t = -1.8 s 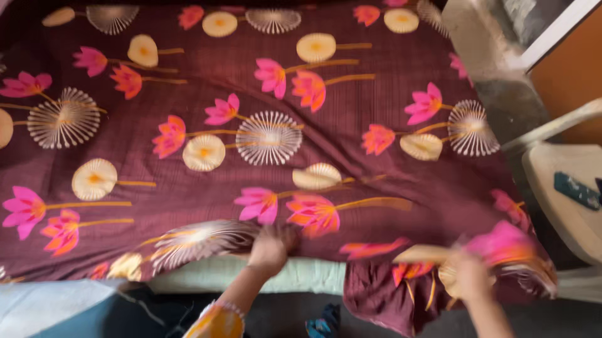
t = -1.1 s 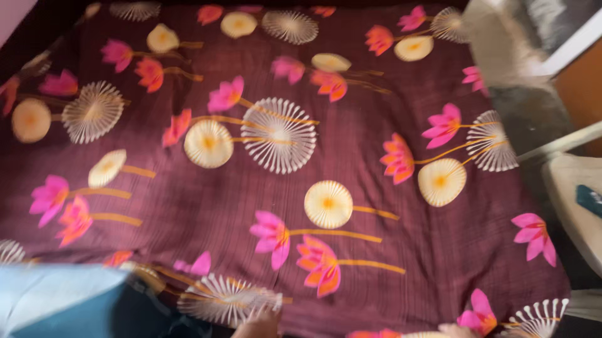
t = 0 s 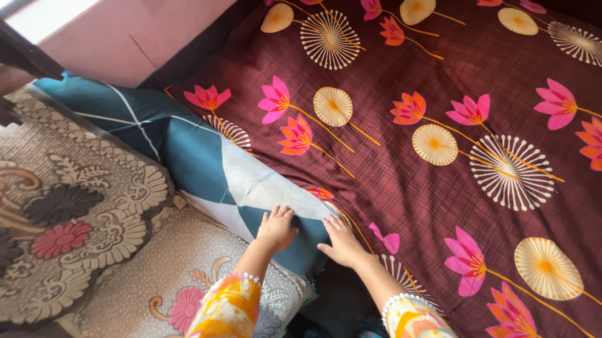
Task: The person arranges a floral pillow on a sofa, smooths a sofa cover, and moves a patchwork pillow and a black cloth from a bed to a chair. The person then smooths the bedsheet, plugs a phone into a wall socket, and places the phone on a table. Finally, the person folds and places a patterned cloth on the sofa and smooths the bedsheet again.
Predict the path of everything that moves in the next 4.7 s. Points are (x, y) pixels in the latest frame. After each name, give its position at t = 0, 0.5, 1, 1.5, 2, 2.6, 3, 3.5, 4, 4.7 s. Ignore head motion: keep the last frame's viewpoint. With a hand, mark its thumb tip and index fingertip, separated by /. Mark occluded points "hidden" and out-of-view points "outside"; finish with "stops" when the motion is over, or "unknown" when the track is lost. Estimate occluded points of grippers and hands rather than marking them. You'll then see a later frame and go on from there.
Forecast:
left hand: (296, 232)/(293, 210) (295, 199)/(293, 185) (305, 182)/(298, 187) (302, 184)/(298, 185) (301, 144)/(297, 125) (304, 104)/(298, 85) (304, 85)/(298, 67) stops
right hand: (319, 247)/(325, 218) (299, 206)/(311, 190) (309, 194)/(319, 201) (309, 198)/(317, 189) (324, 157)/(336, 134) (322, 112)/(332, 91) (323, 92)/(333, 70) (350, 68)/(358, 55) (398, 86)/(402, 84) (354, 68)/(355, 66)

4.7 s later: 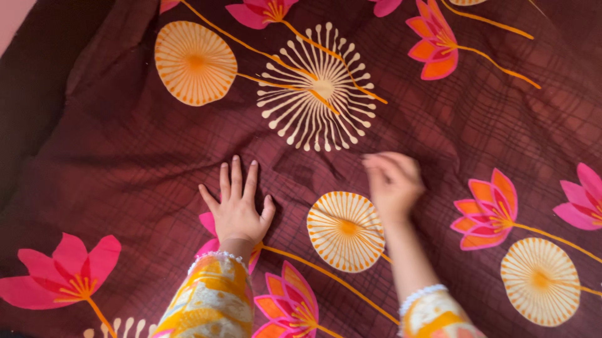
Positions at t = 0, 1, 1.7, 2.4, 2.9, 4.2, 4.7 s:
left hand: (270, 200)/(253, 162) (269, 198)/(252, 162) (270, 197)/(254, 162) (270, 199)/(255, 162) (268, 198)/(241, 159) (272, 181)/(250, 143) (265, 126)/(251, 86)
right hand: (372, 161)/(374, 159) (339, 138)/(336, 143) (393, 211)/(394, 214) outside (311, 239)/(308, 189) (300, 151)/(305, 107) (281, 111)/(278, 69)

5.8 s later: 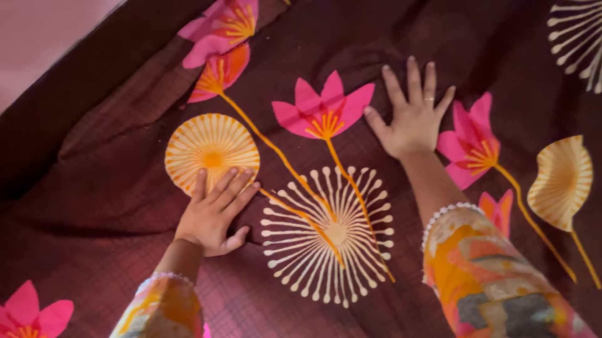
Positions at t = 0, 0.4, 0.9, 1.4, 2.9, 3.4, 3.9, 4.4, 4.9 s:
left hand: (247, 231)/(255, 182) (245, 234)/(255, 185) (246, 228)/(255, 182) (244, 233)/(258, 187) (253, 218)/(264, 196) (260, 197)/(272, 181) (267, 172)/(265, 173) (138, 149)/(135, 145) (163, 136)/(165, 122)
right hand: (365, 110)/(387, 69) (371, 107)/(393, 69) (373, 103)/(395, 65) (378, 103)/(399, 69) outside/(397, 307) (319, 282)/(346, 233) (311, 281)/(344, 230) (311, 277)/(345, 226) (289, 246)/(322, 201)

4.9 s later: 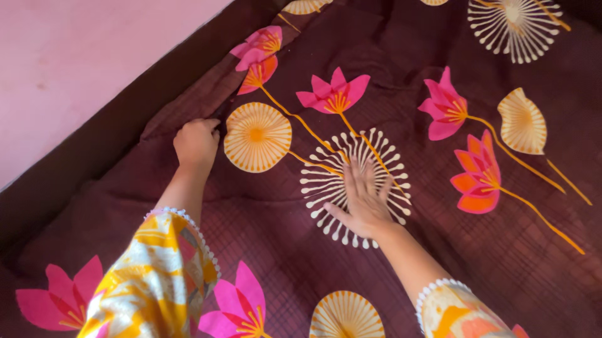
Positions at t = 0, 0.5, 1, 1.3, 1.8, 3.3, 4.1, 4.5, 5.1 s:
left hand: (216, 131)/(217, 121) (219, 128)/(217, 120) (209, 121)/(206, 121) (237, 144)/(236, 141) (289, 217)/(290, 212) (256, 183)/(269, 178) (160, 188)/(164, 178) (192, 148)/(190, 144) (212, 138)/(204, 138)
right hand: (325, 207)/(347, 163) (244, 142)/(247, 127) (301, 117)/(304, 118) (316, 118)/(321, 121) (326, 112)/(328, 116) (263, 216)/(261, 177) outside (253, 197)/(261, 157) (265, 205)/(268, 166)

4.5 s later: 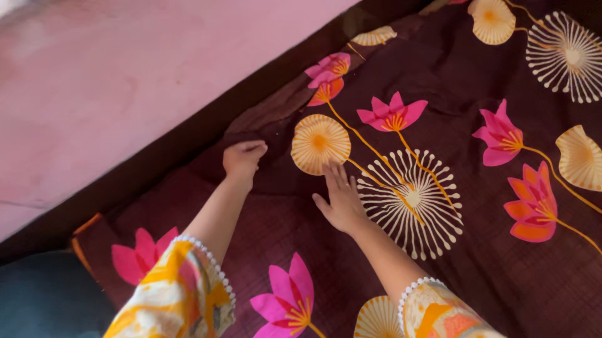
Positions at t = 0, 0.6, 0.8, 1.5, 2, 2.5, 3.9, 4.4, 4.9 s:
left hand: (264, 148)/(262, 145) (277, 143)/(270, 142) (267, 152)/(259, 151) (258, 155)/(255, 151) (278, 138)/(274, 138) (162, 287)/(167, 293) outside (149, 261)/(146, 255) (109, 305)/(105, 304)
right hand: (314, 196)/(325, 162) (321, 206)/(328, 171) (320, 208)/(328, 170) (301, 211)/(301, 176) (304, 214)/(304, 178) (302, 212)/(300, 177) (301, 207)/(297, 166) (226, 267)/(210, 231) (170, 317)/(148, 283)

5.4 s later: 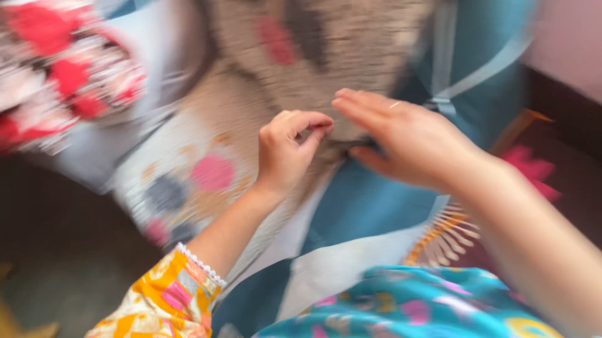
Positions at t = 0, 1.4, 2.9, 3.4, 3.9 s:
maroon floral bedsheet: (531, 192) (531, 192) outside outside outside
left hand: (322, 130)/(325, 124) (560, 121)/(552, 105) (555, 153)/(559, 146) (579, 151)/(577, 149) (573, 151)/(571, 137)
right hand: (361, 154)/(344, 103) (550, 333)/(559, 310) outside outside outside

